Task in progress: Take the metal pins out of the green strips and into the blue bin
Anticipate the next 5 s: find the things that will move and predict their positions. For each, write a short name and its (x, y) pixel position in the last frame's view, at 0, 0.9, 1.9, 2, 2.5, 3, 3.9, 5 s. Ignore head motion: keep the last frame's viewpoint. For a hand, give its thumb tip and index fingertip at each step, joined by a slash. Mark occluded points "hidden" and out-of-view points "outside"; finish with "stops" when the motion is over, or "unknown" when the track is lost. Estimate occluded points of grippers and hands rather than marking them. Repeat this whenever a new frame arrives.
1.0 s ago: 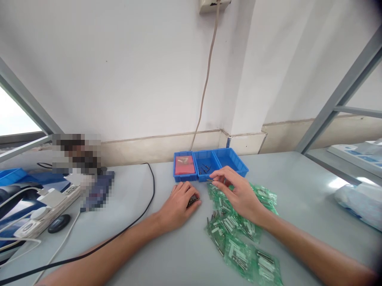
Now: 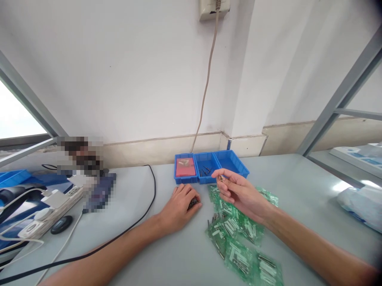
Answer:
metal pin: (220, 178) (211, 184) (211, 176) (212, 179) (212, 185) (219, 172) (214, 178) (217, 174)
right hand: (219, 177)/(215, 177) (214, 183)/(213, 185) (216, 179)/(215, 180) (216, 181)/(215, 181) (213, 187)/(216, 188) (221, 174)/(219, 180) (219, 180)/(218, 182) (221, 171)/(220, 172)

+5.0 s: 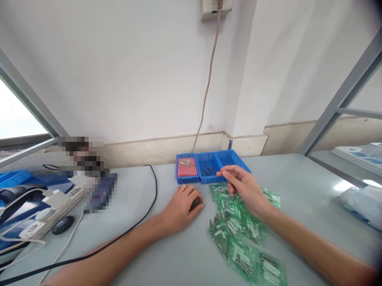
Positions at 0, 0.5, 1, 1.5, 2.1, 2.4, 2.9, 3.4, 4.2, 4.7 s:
green plastic packet of pins: hidden (220, 236) (214, 218) (214, 225) (213, 236) (213, 231) (211, 227) stops
left hand: (202, 205)/(200, 204) (198, 201)/(198, 201) (199, 201)/(202, 202) (198, 202)/(201, 199) (198, 199)/(195, 196) (198, 200)/(197, 198) (198, 200)/(198, 199) (198, 199)/(196, 200) stops
right hand: (222, 170)/(221, 172) (213, 226)/(215, 214) (212, 206)/(213, 209) (207, 210)/(205, 212) (203, 225)/(211, 222) (206, 214)/(211, 217) (208, 208)/(215, 213) (211, 206)/(218, 207) (219, 180)/(212, 181) (219, 178)/(216, 178)

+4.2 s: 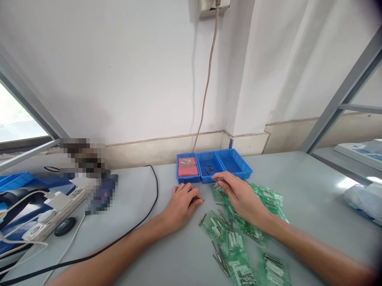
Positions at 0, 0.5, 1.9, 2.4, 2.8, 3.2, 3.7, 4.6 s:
metal pin: (213, 184) (215, 177) (220, 171) (223, 168) (223, 166) (225, 164) (226, 164) (223, 165)
left hand: (201, 200)/(199, 203) (200, 198)/(198, 201) (199, 197)/(199, 201) (199, 198)/(200, 203) (198, 197)/(199, 204) (198, 196)/(199, 202) (198, 193)/(202, 195) (195, 189)/(198, 198)
right hand: (221, 180)/(213, 181) (221, 178)/(218, 177) (222, 171)/(221, 180) (224, 168)/(221, 174) stops

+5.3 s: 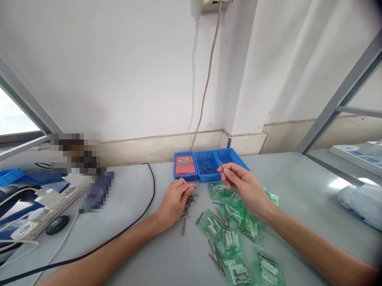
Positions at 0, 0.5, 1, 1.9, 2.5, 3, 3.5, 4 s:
metal pin: (221, 164) (220, 168) (213, 171) stops
left hand: (192, 187)/(197, 189) (193, 189)/(197, 191) (193, 187)/(196, 192) (197, 191)/(198, 195) (198, 194)/(197, 200) (198, 193)/(193, 202) (197, 191)/(190, 202) (188, 184)/(194, 186)
right hand: (224, 167)/(220, 172) (223, 168)/(220, 170) (218, 175)/(217, 176) (220, 171)/(218, 173) stops

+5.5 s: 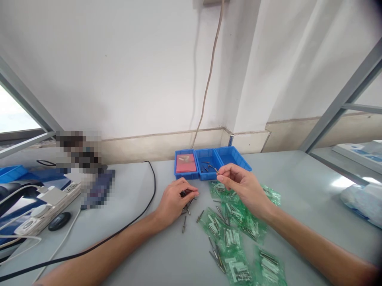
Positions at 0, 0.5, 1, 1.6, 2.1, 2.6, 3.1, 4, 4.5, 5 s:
left hand: (197, 191)/(198, 192) (197, 190)/(200, 190) (198, 191)/(200, 192) (196, 188)/(196, 191) (195, 188)/(196, 189) (193, 185)/(196, 183) stops

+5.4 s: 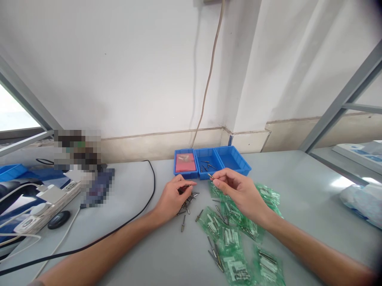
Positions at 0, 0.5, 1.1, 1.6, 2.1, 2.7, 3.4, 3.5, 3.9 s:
metal pin: (210, 176) (211, 178) (224, 167) hidden hidden hidden hidden hidden hidden
metal pin: hidden hidden hidden hidden (201, 199) (220, 176) (216, 170) (215, 170) (220, 167)
left hand: (192, 186)/(197, 185) (193, 186)/(198, 184) (194, 184)/(191, 197) (196, 186)/(195, 198) (203, 202)/(201, 203) (201, 195)/(201, 193) (197, 191)/(198, 196) (197, 190)/(200, 195) (198, 190)/(200, 191)
right hand: (214, 179)/(213, 181) (214, 180)/(217, 181) (223, 165)/(225, 168) (221, 170)/(216, 161) (207, 200)/(202, 203) (220, 169)/(228, 187) (219, 173)/(225, 177) (219, 173)/(220, 172) (221, 169)/(218, 173)

